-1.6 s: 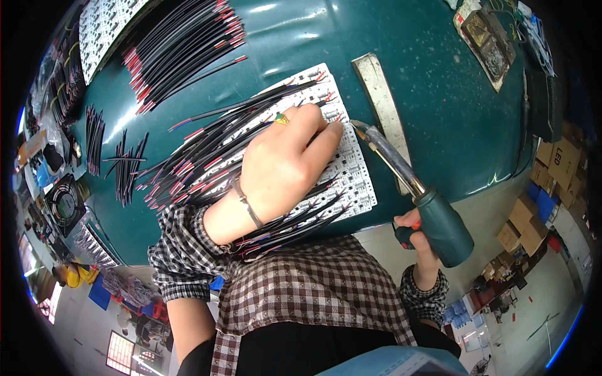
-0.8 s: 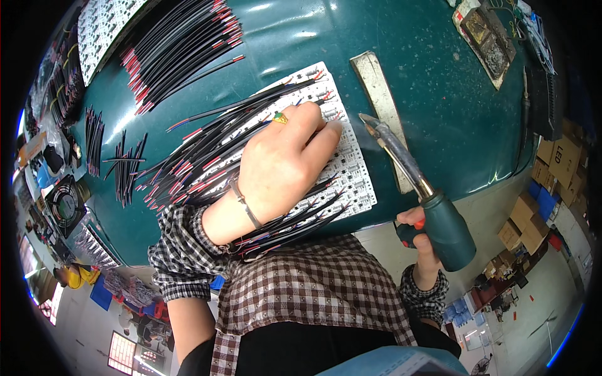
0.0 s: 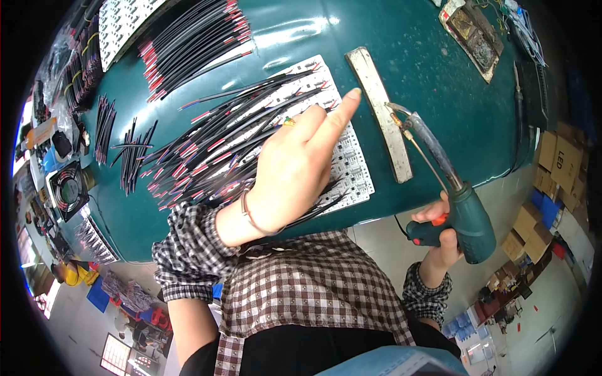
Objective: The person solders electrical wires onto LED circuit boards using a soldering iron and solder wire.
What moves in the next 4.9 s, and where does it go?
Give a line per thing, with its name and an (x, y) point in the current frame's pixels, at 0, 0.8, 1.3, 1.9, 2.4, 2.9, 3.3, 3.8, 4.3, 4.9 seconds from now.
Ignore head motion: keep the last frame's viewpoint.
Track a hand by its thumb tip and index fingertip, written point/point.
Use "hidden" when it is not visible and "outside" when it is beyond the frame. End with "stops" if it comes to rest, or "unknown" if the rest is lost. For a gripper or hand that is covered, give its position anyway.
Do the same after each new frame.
green soldering gun: (463, 198) (457, 198) (433, 203) (427, 198) (424, 197) (431, 198) (427, 199) (433, 201) (431, 199) (428, 201)
black cable with red tips: (357, 89) (341, 123) stops
left hand: (321, 144)/(349, 110) (318, 154)/(341, 127) (327, 152)/(338, 128) (329, 156)/(334, 134) (327, 154)/(339, 128) (329, 154)/(334, 131) (330, 155)/(335, 134) (331, 156)/(334, 135) (327, 154)/(333, 135) (320, 149)/(343, 132)
right hand: (447, 236)/(440, 187) (442, 236)/(435, 190) (409, 237)/(416, 202) (400, 232)/(410, 204) (397, 232)/(410, 200) (400, 233)/(413, 200) (399, 233)/(413, 200) (401, 235)/(415, 202) (403, 235)/(416, 198) (400, 235)/(412, 205)

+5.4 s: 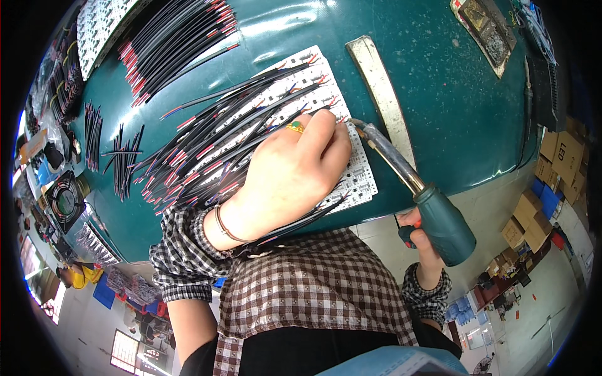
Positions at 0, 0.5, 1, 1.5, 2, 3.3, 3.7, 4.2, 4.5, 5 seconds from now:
green soldering gun: (429, 198) (435, 201) (434, 203) (429, 202) (427, 209) (453, 195) (452, 195) (449, 194) (444, 195) (421, 198)
black cable with red tips: (192, 68) (192, 68) (192, 68) (192, 68) (192, 68) (206, 29) (345, 130) (315, 135) (326, 121) (327, 123)
left hand: (322, 149)/(342, 127) (323, 149)/(343, 128) (317, 147)/(341, 129) (317, 152)/(339, 130) (317, 153)/(339, 133) (192, 42)/(204, 27) (301, 156)/(333, 128) (277, 177)/(302, 142) (307, 147)/(326, 128) (316, 153)/(325, 129)
right hand: (398, 235)/(415, 199) (405, 237)/(419, 200) (409, 239)/(420, 200) (400, 238)/(411, 207) (393, 243)/(409, 213) (437, 228)/(434, 184) (436, 230)/(432, 183) (434, 230)/(426, 181) (429, 232)/(423, 183) (397, 233)/(406, 199)

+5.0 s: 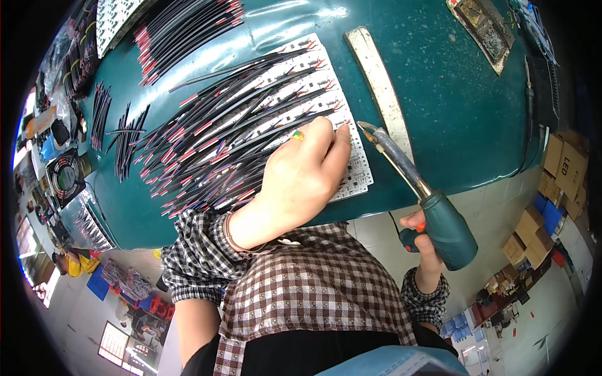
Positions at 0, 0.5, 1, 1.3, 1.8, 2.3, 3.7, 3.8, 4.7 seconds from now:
left hand: (333, 153)/(344, 128) (334, 155)/(344, 130) (336, 155)/(344, 131) (334, 154)/(345, 132) (335, 153)/(345, 134) (331, 150)/(348, 134) (336, 155)/(356, 134) (335, 155)/(355, 134) (321, 155)/(350, 136)

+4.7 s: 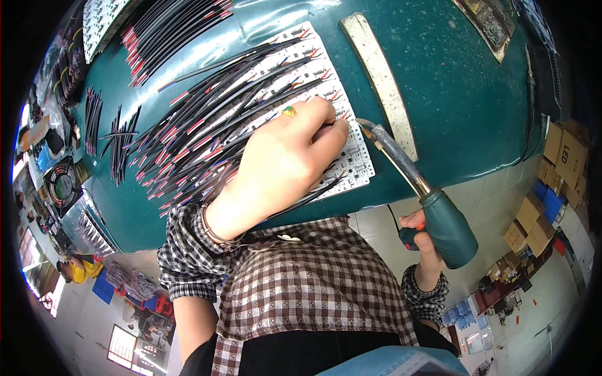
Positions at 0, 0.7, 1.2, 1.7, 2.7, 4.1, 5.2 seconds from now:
green soldering gun: (434, 202) (430, 205) (460, 203) (469, 199) (456, 197) (426, 201) (433, 203)
black cable with red tips: hidden hidden hidden (220, 8) (342, 128) stops
left hand: (311, 148)/(341, 126) (315, 150)/(345, 126) (287, 136)/(312, 112) (199, 23)/(209, 8) (321, 162)/(336, 133) (321, 165)/(328, 140) (313, 156)/(342, 138)
right hand: (404, 238)/(417, 208) (401, 238)/(413, 210) (439, 239)/(438, 192) (451, 232)/(450, 186) (441, 233)/(433, 187) (398, 236)/(413, 205) (404, 238)/(417, 205)

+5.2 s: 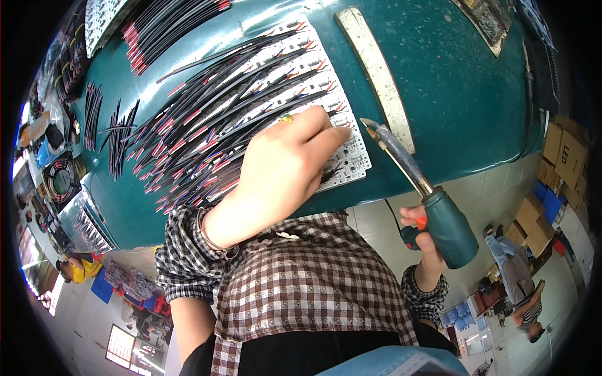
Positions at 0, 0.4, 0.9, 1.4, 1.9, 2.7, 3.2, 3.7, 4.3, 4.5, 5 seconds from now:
green soldering gun: (436, 202) (434, 205) (431, 202) (432, 207) (439, 205) (429, 206) (433, 207) (426, 202) (465, 212) (464, 218) (459, 219)
black cable with red tips: hidden hidden hidden hidden hidden hidden hidden hidden (348, 130) (357, 146) (353, 144)
left hand: (315, 152)/(345, 134) (326, 162)/(335, 137) (328, 159)/(331, 146) (329, 160)/(352, 132) (320, 145)/(343, 131) (324, 157)/(347, 133) (322, 155)/(344, 131) (265, 157)/(297, 130) (344, 150)/(352, 127) (343, 156)/(345, 147) (329, 168)/(353, 149)
right hand: (407, 237)/(420, 204) (404, 240)/(420, 208) (402, 237)/(416, 207) (400, 238)/(417, 209) (422, 237)/(424, 196) (400, 239)/(414, 212) (403, 239)/(416, 210) (404, 224)/(410, 207) (447, 249)/(444, 204) (448, 251)/(445, 206) (443, 254)/(442, 206)

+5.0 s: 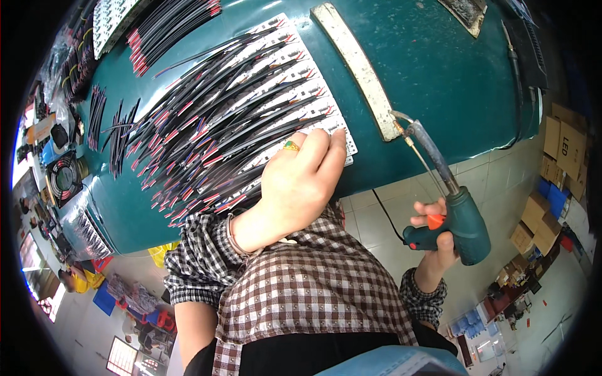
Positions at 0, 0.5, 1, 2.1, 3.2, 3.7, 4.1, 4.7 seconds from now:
green soldering gun: (459, 202) (445, 203) (425, 202) (423, 203) (427, 205) stops
left hand: (320, 155)/(341, 134) (329, 159)/(337, 139) (329, 151)/(343, 132) stops
right hand: (445, 239)/(440, 193) (431, 239)/(423, 197) (399, 237)/(410, 209) (392, 239)/(406, 212) (394, 238)/(407, 213) (399, 238)/(411, 213) (397, 237)/(407, 212) (394, 240)/(408, 212)

